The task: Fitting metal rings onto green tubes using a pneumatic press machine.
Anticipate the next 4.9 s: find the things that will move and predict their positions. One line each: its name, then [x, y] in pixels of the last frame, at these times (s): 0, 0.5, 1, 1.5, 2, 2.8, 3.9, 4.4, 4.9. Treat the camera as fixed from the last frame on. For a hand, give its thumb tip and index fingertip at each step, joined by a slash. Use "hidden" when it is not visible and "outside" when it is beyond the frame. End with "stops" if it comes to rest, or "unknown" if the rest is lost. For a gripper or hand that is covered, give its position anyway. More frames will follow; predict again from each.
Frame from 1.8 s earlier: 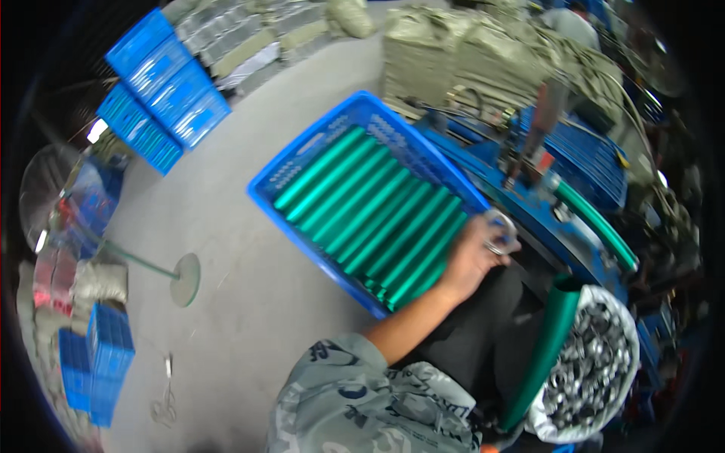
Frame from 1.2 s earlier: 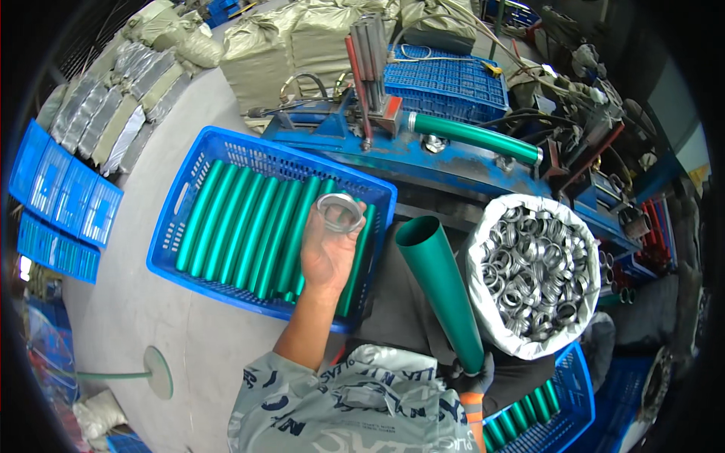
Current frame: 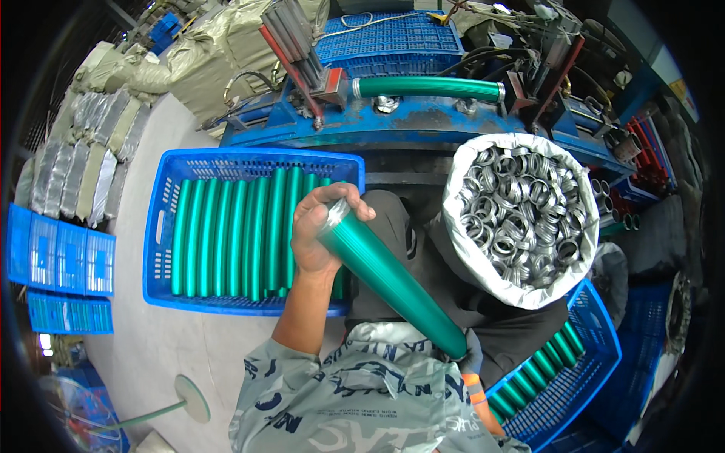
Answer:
green tube: [428, 87] [428, 87] [428, 87] [418, 79] [526, 22] [648, 269] [549, 353] [578, 354] hidden
green tube: [394, 283] [406, 281] [372, 206] [340, 149] [387, 144] [425, 85] [431, 82] stops
metal ring: [333, 217] [358, 226] [253, 184] [242, 182] [291, 136] [345, 81] hidden hidden [356, 87]
left hand: [305, 217]/[343, 188] [318, 274]/[377, 168] [306, 199]/[340, 183] [301, 167]/[316, 158] [374, 148]/[376, 144] [420, 77]/[418, 87] [354, 142]/[349, 141] [330, 233]/[314, 228] [300, 235]/[277, 224]
right hand: [474, 333]/[455, 329] [467, 321]/[453, 323] [528, 243]/[536, 204] [443, 76]/[449, 50] [527, 98]/[536, 75] [614, 305]/[613, 293] [549, 339]/[534, 344] [580, 337]/[583, 334] [532, 236]/[550, 213]

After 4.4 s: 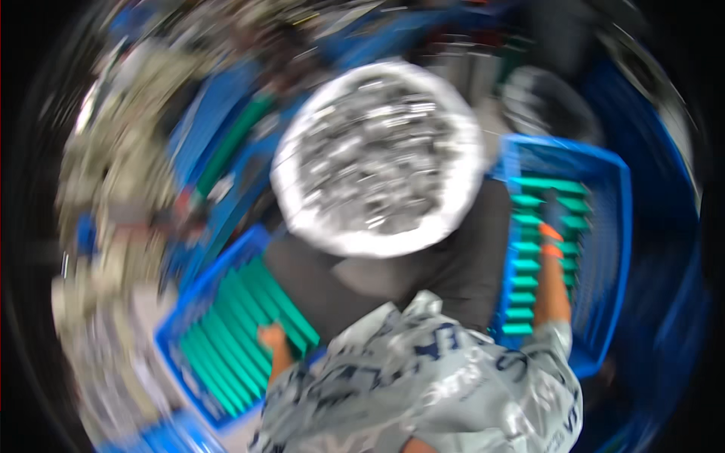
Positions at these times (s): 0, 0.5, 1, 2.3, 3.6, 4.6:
green tube: hidden [234, 342] [224, 347] [283, 298] [213, 305] [245, 292]
metal ring: hidden hidden hidden [316, 256] [156, 277] [182, 337]
left hand: [272, 316]/[260, 322] [254, 335]/[234, 341] [242, 340]/[224, 349] [286, 317]/[275, 285] [261, 318]/[244, 293] [236, 302]/[244, 283]
right hand: [536, 207]/[537, 202] [385, 193]/[381, 161] [397, 208]/[398, 194] [334, 266]/[331, 211] [367, 210]/[369, 207] [333, 240]/[327, 221]

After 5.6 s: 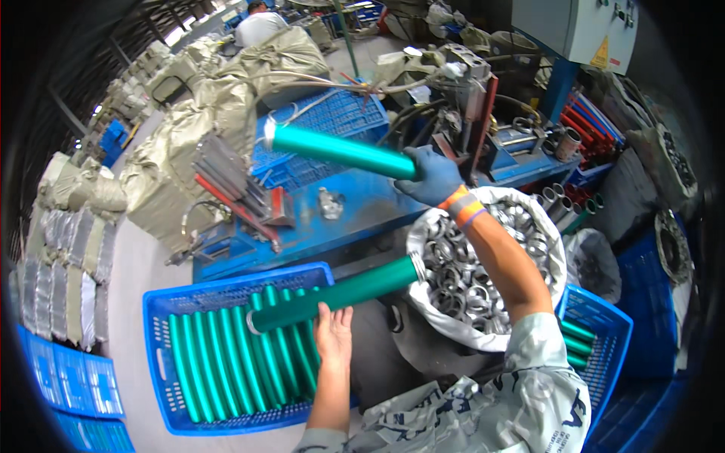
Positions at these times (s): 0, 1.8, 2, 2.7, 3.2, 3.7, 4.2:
green tube: [349, 153] [575, 391] [564, 381] hidden hidden hidden hidden
green tube: [338, 294] [390, 176] [383, 176] stops
green tube: hidden hidden hidden [275, 335] [289, 310] [432, 318] [436, 328]
metal ring: [270, 136] [615, 394] [598, 391] hidden hidden hidden hidden
metal ring: [253, 323] hidden hidden [319, 203] stops
metal ring: [418, 267] hidden hidden [454, 166] stops
left hand: [326, 302]/[335, 292] [367, 182]/[364, 187] [346, 213]/[343, 212] [296, 352]/[261, 351] [309, 336]/[282, 327] [396, 345]/[399, 317] [396, 350]/[406, 323]
right hand: [415, 181]/[420, 152] [560, 382]/[551, 389] [552, 373]/[540, 380] [554, 300]/[559, 284] [499, 325]/[504, 311] [508, 314]/[511, 307] [513, 332]/[518, 288]

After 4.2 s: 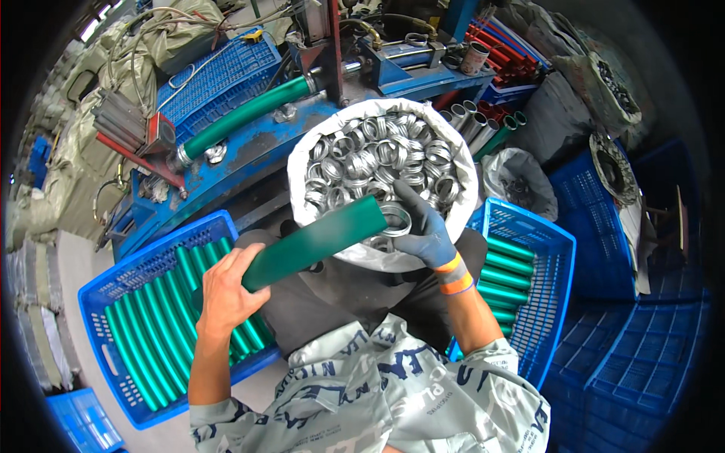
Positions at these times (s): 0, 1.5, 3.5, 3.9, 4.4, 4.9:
green tube: [300, 249] [219, 274] [252, 231] [244, 212] [167, 238] [169, 257]
metal ring: [393, 219] [93, 239] [147, 236] [140, 224] [95, 268] [92, 284]
left hand: [264, 282]/[263, 249] [215, 280]/[220, 247] [130, 238]/[141, 206] [162, 237]/[179, 186] [97, 294]/[96, 239] [90, 293]/[88, 256]
right hand: [394, 240]/[394, 190] [418, 191]/[392, 175] [395, 204]/[381, 207] [387, 182]/[372, 184] [322, 176]/[307, 185] [324, 186]/[312, 203]

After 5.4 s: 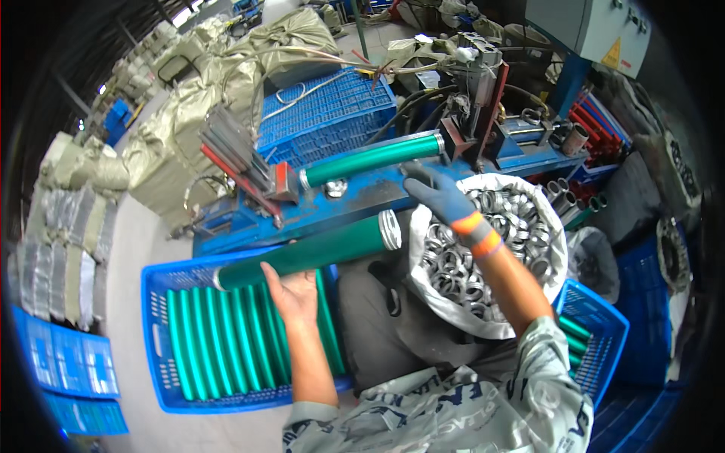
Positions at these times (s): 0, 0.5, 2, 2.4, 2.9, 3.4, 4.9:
green tube: [372, 159] [358, 149] [554, 407] [547, 385] [567, 375] hidden hidden
green tube: [308, 253] [310, 235] [373, 154] [369, 160] stops
green tube: hidden hidden hidden hidden [287, 329] [273, 310] [406, 326]
metal ring: [304, 179] [276, 163] [595, 399] [572, 394] hidden hidden hidden
metal ring: [439, 143] [444, 138] [507, 409] [509, 369] hidden hidden hidden
metal ring: [219, 279] [220, 273] hidden hidden hidden [304, 185] [304, 185]
metal ring: [390, 230] [390, 203] hidden hidden hidden [439, 148] [439, 148]
left hand: [263, 267]/[284, 248] [287, 250]/[300, 241] [368, 164]/[370, 176] [342, 219]/[338, 218] [301, 338]/[268, 337] [298, 331]/[274, 328] [375, 342]/[381, 315]
right hand: [406, 185]/[403, 170] [414, 157]/[411, 125] [541, 402]/[535, 412] [531, 373]/[516, 381] [578, 335]/[577, 331] [437, 287]/[441, 259] [478, 315]/[487, 269]

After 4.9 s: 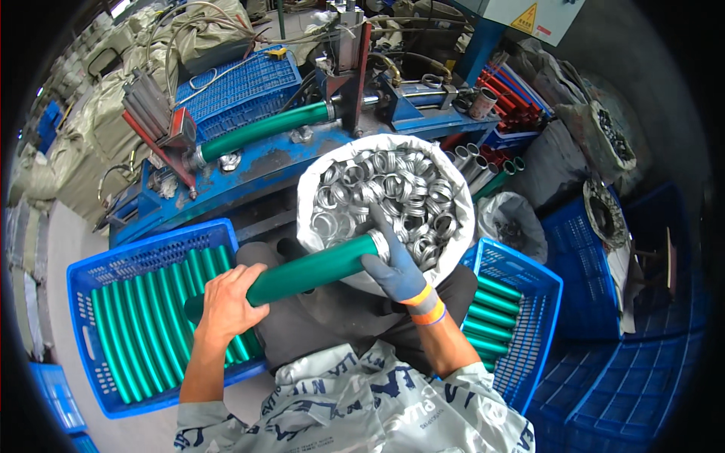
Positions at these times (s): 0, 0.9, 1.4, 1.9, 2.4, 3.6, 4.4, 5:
green tube: [264, 128] [264, 128] [264, 128] [264, 128] [264, 128] [264, 128] [271, 46] [535, 165]
green tube: [289, 279] [283, 257] [222, 269] [263, 258] [252, 254] [230, 227] [233, 196] [265, 132]
metal ring: [199, 155] [199, 155] [199, 155] [199, 155] [199, 155] [199, 155] outside [570, 61]
metal ring: [331, 110] [331, 110] [331, 110] [331, 110] [331, 110] [331, 110] [390, 178] [455, 264]
metal ring: [379, 246] [333, 214] [108, 248] [164, 287] [151, 284] [146, 259] [153, 219] [195, 157]
metal ring: hidden hidden [369, 228] [367, 225] [353, 225] [313, 196] [316, 172] [334, 113]
left hand: [263, 301]/[263, 269] [268, 299]/[249, 265] [217, 272]/[211, 246] [238, 264]/[251, 245] [240, 258]/[246, 242] [213, 237]/[222, 220] [223, 199]/[230, 195] [260, 125]/[261, 135]
right hand: [364, 261]/[372, 214] [355, 266]/[345, 252] [371, 240]/[375, 228] [374, 233]/[374, 240] [361, 240]/[356, 212] [307, 189]/[318, 156] [308, 99]/[319, 65] [494, 228]/[485, 207]

